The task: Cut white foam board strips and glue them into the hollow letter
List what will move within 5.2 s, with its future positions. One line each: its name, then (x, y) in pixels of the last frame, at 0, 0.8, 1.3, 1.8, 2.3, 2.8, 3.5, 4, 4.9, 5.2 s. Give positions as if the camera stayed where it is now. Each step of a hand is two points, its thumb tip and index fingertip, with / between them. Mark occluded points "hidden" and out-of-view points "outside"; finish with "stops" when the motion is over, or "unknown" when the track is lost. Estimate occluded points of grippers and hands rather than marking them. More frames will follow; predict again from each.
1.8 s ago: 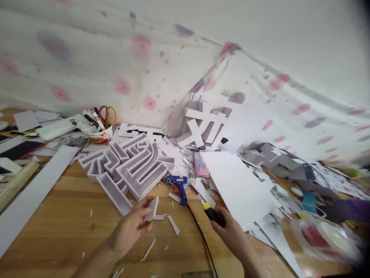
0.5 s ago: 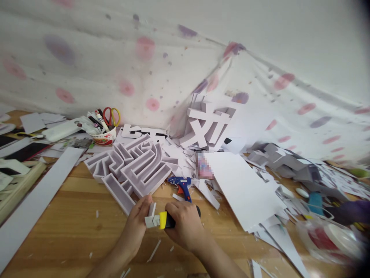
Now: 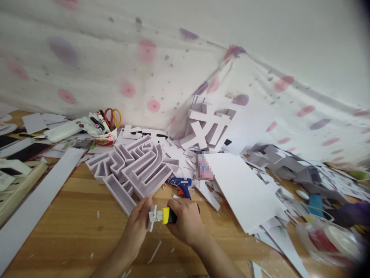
small white foam board piece: (152, 219) (150, 206) (145, 195) (140, 199) (139, 210) (135, 212) (134, 214) (147, 211) (147, 208) (148, 204)
black and yellow utility knife: (173, 215) (211, 208) (215, 220) (220, 232) stops
left hand: (153, 198)/(150, 214) (148, 197)/(149, 196) (144, 197)/(144, 189) (138, 199)/(140, 190) (111, 200)/(118, 189) (118, 211)/(131, 205) (122, 206)/(127, 209) (121, 210)/(128, 200) (147, 220)/(147, 195) (158, 208)/(151, 197)
right hand: (171, 216)/(170, 215) (205, 206)/(207, 206) (212, 219)/(213, 217) (167, 207)/(164, 202) (143, 215)/(140, 221) (136, 223)/(130, 223) (134, 222)/(132, 224) (152, 215)/(149, 221) (147, 213)/(145, 222) (174, 211)/(173, 210)

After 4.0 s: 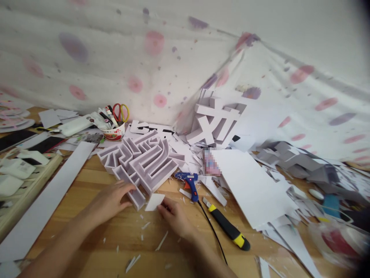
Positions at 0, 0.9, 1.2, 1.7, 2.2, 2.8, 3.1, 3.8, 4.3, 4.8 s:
small white foam board piece: (154, 202) (155, 199) (156, 195) (161, 193) (164, 197) (160, 199) (159, 200) (158, 208) (155, 200) (156, 204)
black and yellow utility knife: (227, 225) (227, 225) (227, 225) (221, 215) (197, 209) (179, 204) (178, 202) (181, 194) (172, 213) (174, 207)
left hand: (130, 200)/(136, 192) (155, 209)/(155, 187) (166, 199)/(159, 189) (171, 198)/(168, 185) (168, 185)/(169, 191) (160, 184)/(161, 195) (160, 185)/(160, 196) (160, 190)/(161, 203) (155, 187)/(155, 197) (156, 188)/(155, 200)
right hand: (160, 206)/(156, 211) (155, 203)/(153, 213) (181, 203)/(180, 202) (216, 216)/(218, 210) (190, 212)/(187, 201) (173, 208)/(172, 204) (173, 205)/(172, 201) (177, 195)/(175, 193) (169, 214)/(167, 212) (170, 207)/(168, 206)

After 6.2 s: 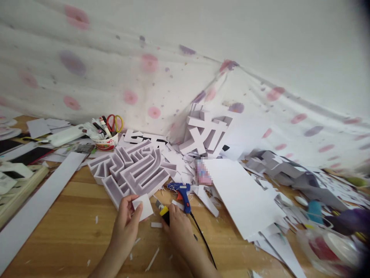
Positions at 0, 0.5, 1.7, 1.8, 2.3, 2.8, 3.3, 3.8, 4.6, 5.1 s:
small white foam board piece: (143, 207) (146, 208) (136, 225) (133, 224) (134, 212) (125, 216) (121, 216) stops
black and yellow utility knife: (168, 218) (175, 233) stops
left hand: (144, 202)/(138, 197) (145, 206)/(141, 200) (138, 209)/(144, 200) (134, 209)/(139, 198) (104, 206)/(106, 202) (111, 224)/(121, 214) (118, 221)/(122, 216) (121, 217)/(121, 219) (122, 216)/(124, 217) (122, 217)/(123, 208)
right hand: (165, 219)/(167, 212) (175, 213)/(175, 209) (143, 228)/(144, 207) (134, 231)/(134, 210) (141, 208)/(137, 206) (134, 213)/(129, 210) (133, 216)/(124, 211) (134, 215)/(124, 211) (134, 214)/(126, 211) (136, 214)/(128, 213)

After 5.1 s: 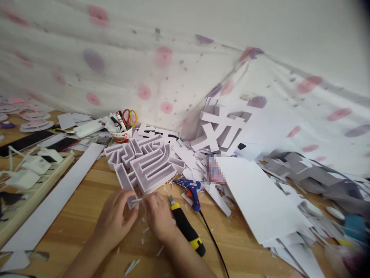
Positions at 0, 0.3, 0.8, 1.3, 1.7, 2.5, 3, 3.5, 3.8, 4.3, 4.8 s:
small white foam board piece: (135, 202) (163, 207) (163, 204) (172, 198) (171, 198) (172, 198) (172, 198) (173, 198) (173, 198) (168, 195) (167, 205)
black and yellow utility knife: (186, 226) (186, 221) (185, 213) (182, 203) (177, 201) (177, 201) (179, 202) (182, 210) (183, 212) (186, 215) (197, 221)
left hand: (136, 203)/(137, 195) (161, 212)/(162, 196) (163, 208)/(163, 194) (172, 205)/(171, 192) (169, 205)/(170, 192) (171, 205)/(172, 197) (171, 205)/(172, 196) (171, 204)/(172, 196) (171, 203)/(172, 196) (166, 203)/(168, 192) (164, 214)/(162, 195)
right hand: (147, 202)/(141, 201) (170, 199)/(164, 198) (186, 220)/(185, 204) (182, 209)/(179, 195) (179, 207)/(174, 192) (181, 210)/(173, 195) (183, 214)/(177, 199) (192, 224)/(182, 204) (192, 228)/(183, 208) (186, 223)/(182, 204) (172, 199)/(170, 207)

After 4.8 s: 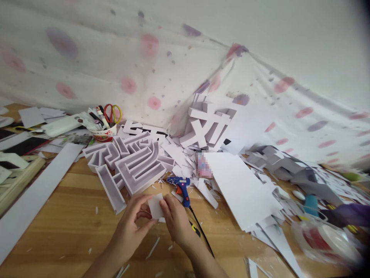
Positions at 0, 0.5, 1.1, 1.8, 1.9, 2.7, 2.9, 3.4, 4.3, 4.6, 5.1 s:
small white foam board piece: (156, 207) (148, 211) (146, 212) (122, 195) (116, 196) (117, 199) (117, 199) (118, 199) (119, 205) stops
right hand: (162, 201)/(160, 209) (154, 198)/(151, 212) (149, 201)/(154, 215) (153, 202)/(153, 193) (151, 200)/(148, 194) (139, 210)/(135, 211) (128, 217)/(123, 217) (125, 218)/(119, 211) (128, 217)/(120, 214) (131, 218)/(123, 217) (131, 218)/(124, 219)

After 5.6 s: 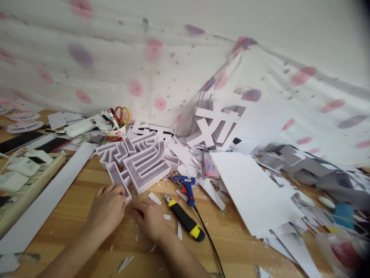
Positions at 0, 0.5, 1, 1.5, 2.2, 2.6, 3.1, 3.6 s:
small white foam board piece: (127, 201) (127, 201) (126, 200) (127, 199) (136, 182) (140, 187) (149, 184) (154, 181)
blue hot glue gun: (187, 186) (187, 186) (187, 186) (187, 186) (186, 183) (186, 182) (196, 183) (193, 182)
left hand: (124, 198)/(126, 205) (123, 200)/(126, 205) (128, 194)/(125, 199) (129, 200)/(125, 203) (132, 184)/(129, 182) (143, 187)/(139, 188) (145, 180)/(144, 177) (164, 180)/(162, 175)
right hand: (136, 211)/(130, 211) (135, 212)/(130, 212) (136, 208)/(132, 206) (134, 202)/(133, 202) (183, 190)/(186, 192) (183, 189)/(187, 188) (193, 191)/(194, 187) (190, 192)/(190, 185)

